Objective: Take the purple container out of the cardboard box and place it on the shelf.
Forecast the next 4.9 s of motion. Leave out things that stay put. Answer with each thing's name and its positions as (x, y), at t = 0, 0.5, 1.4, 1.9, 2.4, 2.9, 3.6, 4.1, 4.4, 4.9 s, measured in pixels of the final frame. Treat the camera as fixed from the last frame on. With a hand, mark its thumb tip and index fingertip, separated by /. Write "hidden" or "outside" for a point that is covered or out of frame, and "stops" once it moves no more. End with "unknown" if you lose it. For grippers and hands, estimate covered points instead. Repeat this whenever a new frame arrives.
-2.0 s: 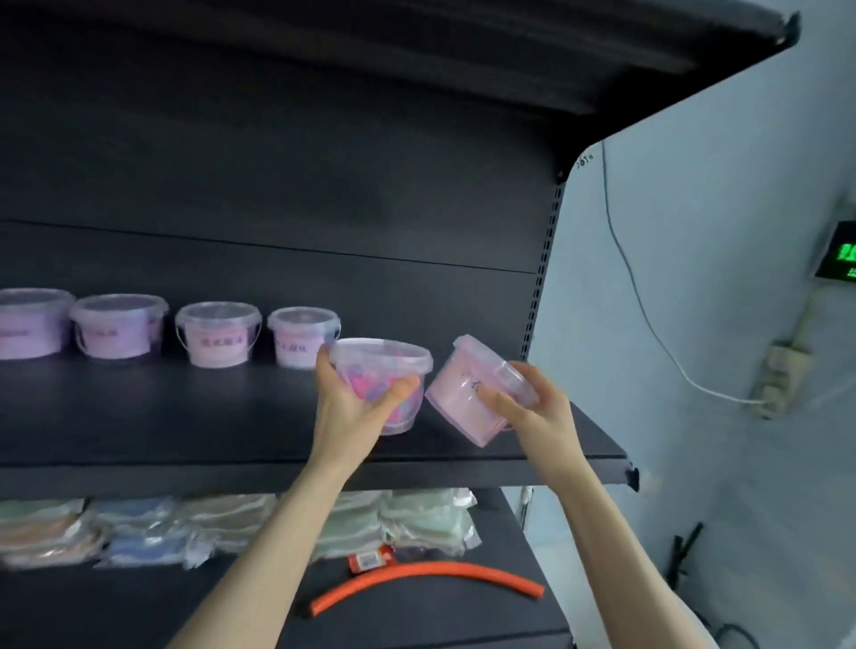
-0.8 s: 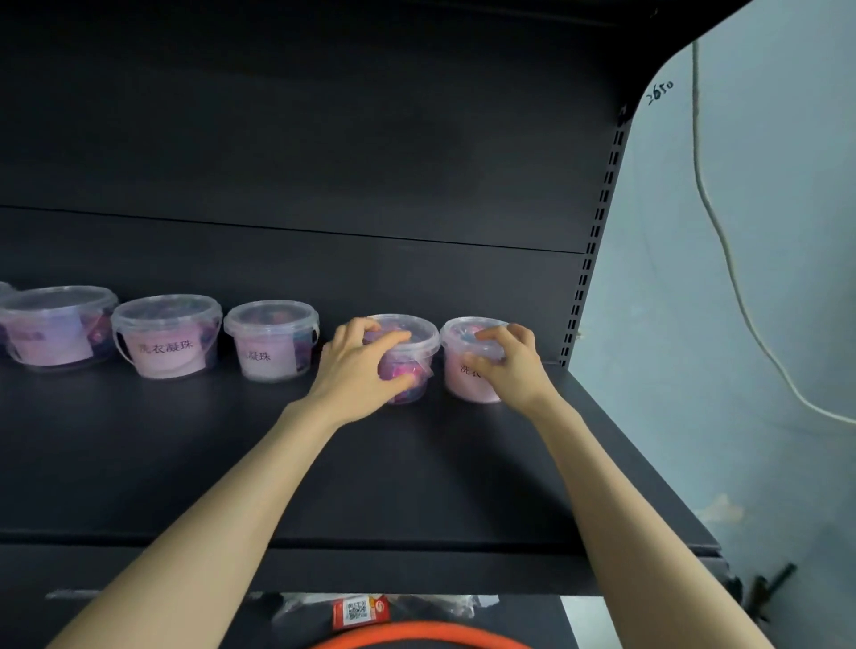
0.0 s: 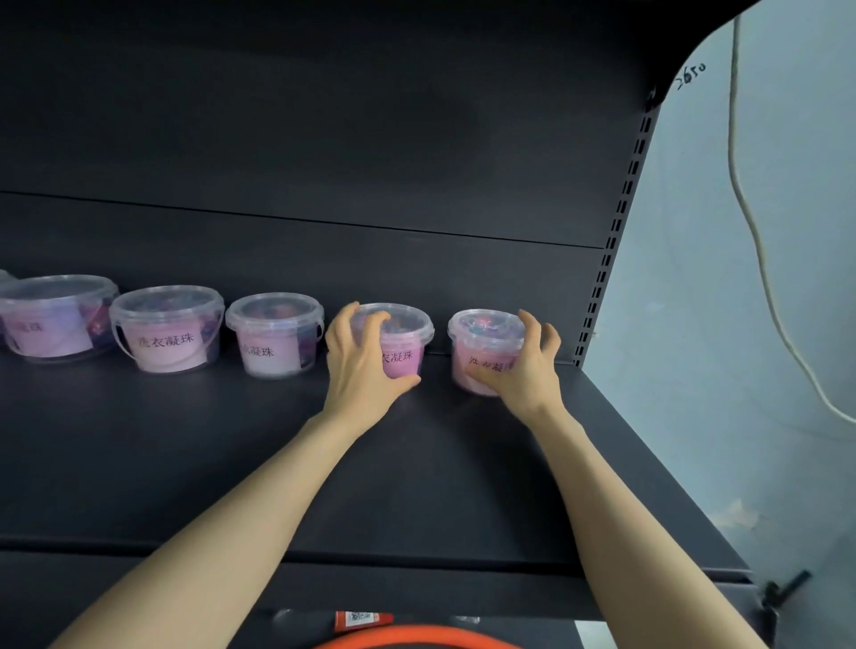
left hand: (417, 375)/(386, 311) (418, 371)/(352, 336) (348, 418)/(344, 406) unknown
right hand: (469, 368)/(516, 314) (470, 376)/(546, 327) (446, 418)/(455, 392) outside unknown

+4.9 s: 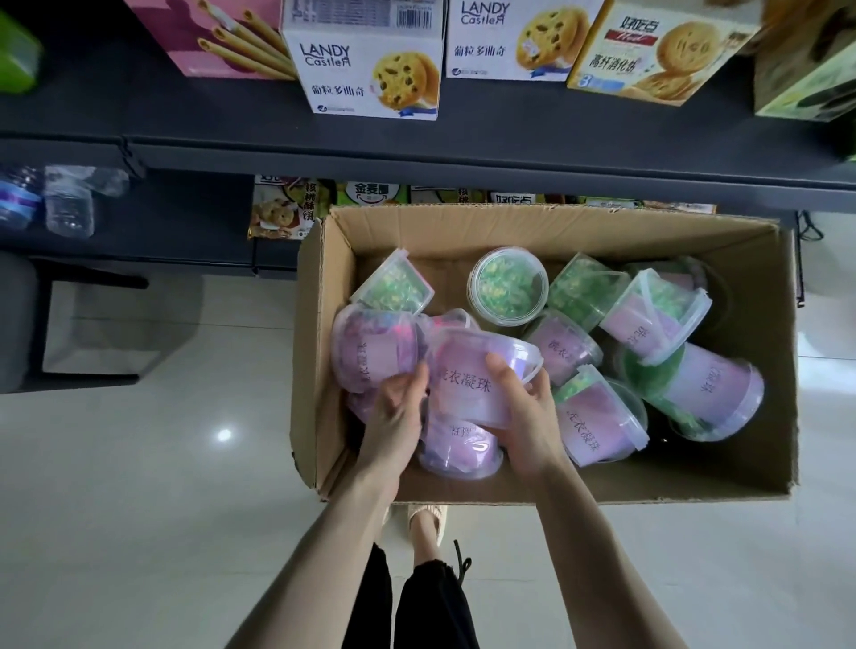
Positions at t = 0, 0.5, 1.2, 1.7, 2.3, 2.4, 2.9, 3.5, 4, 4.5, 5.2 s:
purple tub with pink and blue pods: (479, 377) (481, 357) hidden hidden hidden hidden hidden hidden hidden hidden hidden
left hand: (430, 356)/(428, 371) (386, 318)/(374, 354) unknown
right hand: (483, 358)/(495, 359) (482, 344)/(501, 341) unknown

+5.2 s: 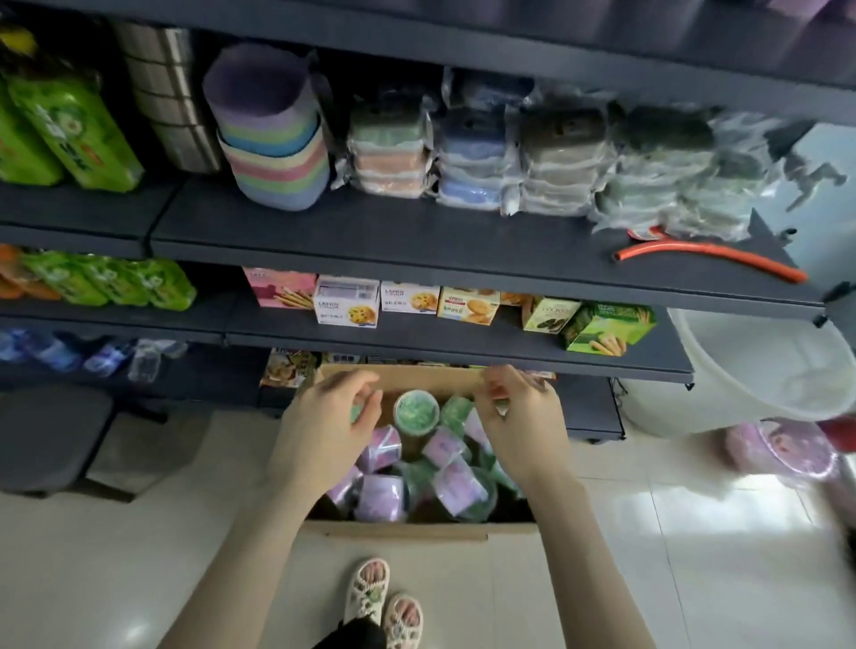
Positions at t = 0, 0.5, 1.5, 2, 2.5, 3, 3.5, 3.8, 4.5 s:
purple tub with bright pink pods: (381, 447) (381, 447) (381, 447) (381, 447) (381, 447) (385, 440) (398, 420) (427, 356) outside
purple tub with pink pods: (380, 498) (380, 498) (387, 489) (415, 433) (424, 416) (427, 417) (466, 400) (506, 348) outside
left hand: (378, 394)/(381, 383) (408, 454)/(405, 447) (401, 466)/(361, 471) (396, 426)/(411, 429) (407, 415)/(407, 426) (377, 431)/(369, 440) (394, 420)/(371, 417) (432, 364)/(401, 345) outside
right hand: (480, 382)/(481, 381) (465, 436)/(464, 425) (439, 477)/(452, 453) (419, 421)/(416, 411) (425, 400)/(432, 410) (423, 402)/(439, 404) (468, 383)/(470, 381) (510, 326)/(500, 326) outside

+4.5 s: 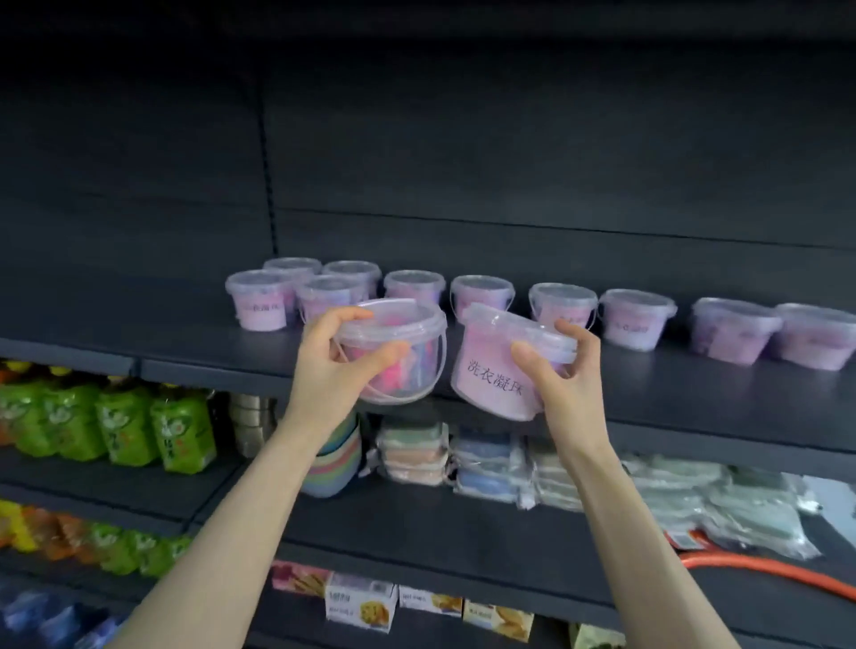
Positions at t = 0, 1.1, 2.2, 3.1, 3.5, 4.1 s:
purple tub with bright pink pods: (392, 351) (395, 324) (402, 320) stops
purple tub with pink pods: (508, 363) (474, 328) (478, 324) stops
left hand: (403, 346)/(378, 316) (417, 325)/(384, 305) (422, 339)/(359, 293) (422, 333)/(377, 317) (417, 334)/(382, 323) (399, 343)/(377, 336)
right hand: (510, 352)/(547, 322) (460, 344)/(507, 294) (453, 344)/(522, 296) (458, 342)/(528, 295) (462, 342)/(529, 300) (472, 348)/(518, 316)

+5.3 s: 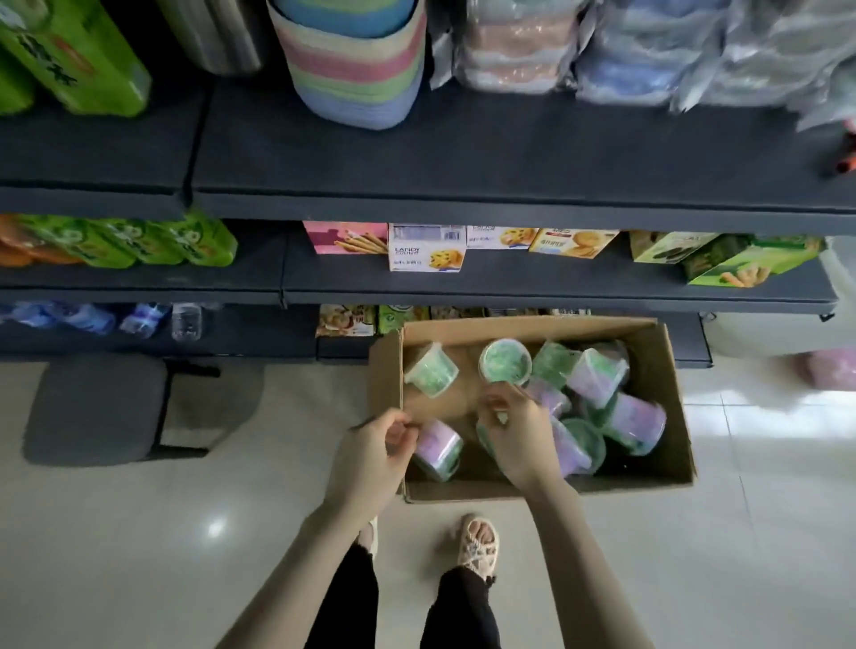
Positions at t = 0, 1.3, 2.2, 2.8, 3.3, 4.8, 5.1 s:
purple-labelled tub with green pods: (436, 448) (436, 442) (525, 430) outside hidden outside outside
purple-labelled tub with green pods: (567, 448) (537, 445) (593, 445) outside outside outside outside
left hand: (415, 428)/(413, 421) (438, 432)/(411, 443) (519, 424)/(497, 419) outside unknown
right hand: (483, 403)/(480, 397) (524, 446)/(528, 433) (593, 451)/(608, 415) outside unknown

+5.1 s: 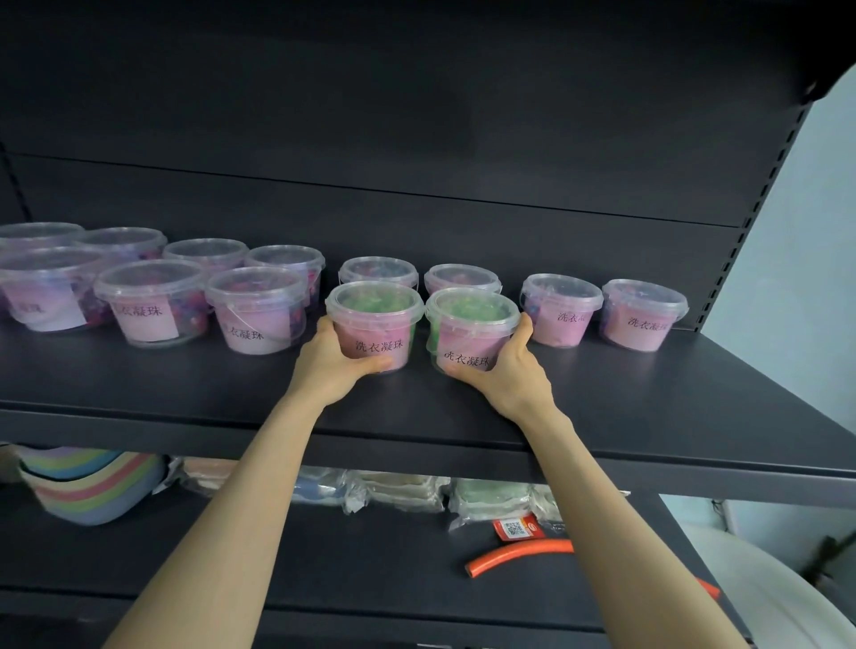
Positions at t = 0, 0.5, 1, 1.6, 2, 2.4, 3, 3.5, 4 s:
left hand: (390, 356)/(344, 316) (368, 391)/(355, 383) outside outside outside outside outside outside outside
right hand: (441, 364)/(518, 311) (475, 402)/(494, 387) outside outside outside outside outside outside outside

